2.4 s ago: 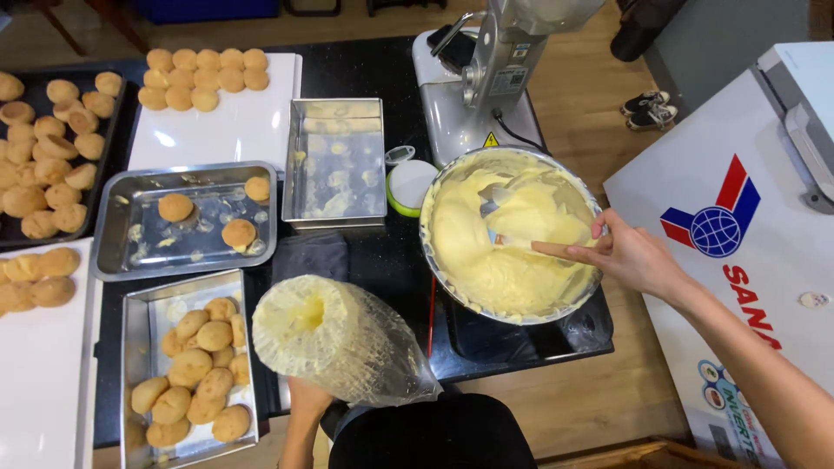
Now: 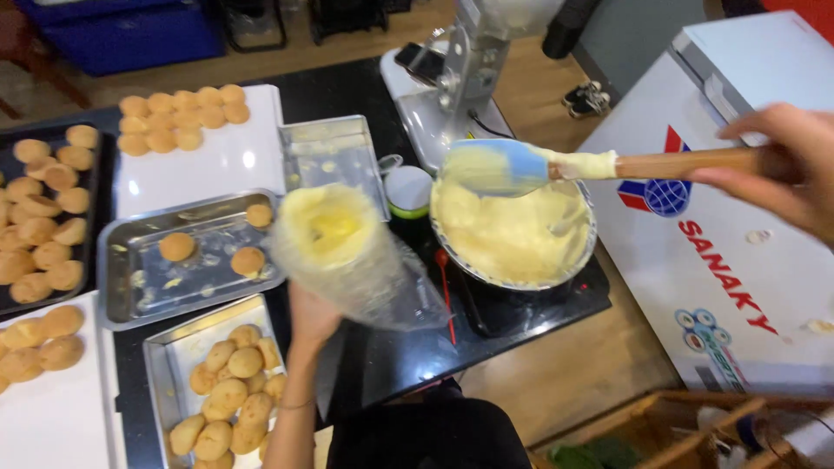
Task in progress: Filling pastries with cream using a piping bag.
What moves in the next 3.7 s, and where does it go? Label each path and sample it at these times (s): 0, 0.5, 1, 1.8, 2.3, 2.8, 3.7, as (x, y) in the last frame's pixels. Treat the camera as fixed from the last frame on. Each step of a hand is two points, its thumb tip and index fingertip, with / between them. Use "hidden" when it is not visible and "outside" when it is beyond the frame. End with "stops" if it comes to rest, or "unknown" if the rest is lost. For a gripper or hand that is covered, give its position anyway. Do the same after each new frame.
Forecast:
clear plastic piping bag with cream: (349, 258) (346, 308) (396, 290) (441, 265) (431, 243) (370, 261) (398, 278)
blue spatula with wooden handle: (612, 165) (580, 255) (560, 256) (650, 163) (513, 233) (633, 178) (570, 261)
left hand: (361, 285)/(341, 252) (346, 322)/(331, 295) (396, 307)/(383, 274) (440, 288)/(424, 213) (437, 274)/(405, 228) (386, 294)/(354, 258) (402, 298)/(388, 263)
right hand: (683, 189)/(717, 160) (611, 260)/(640, 251) (604, 267)/(623, 271) (728, 141)/(779, 106) (550, 235)/(556, 216) (720, 201)/(747, 187) (617, 275)/(632, 282)

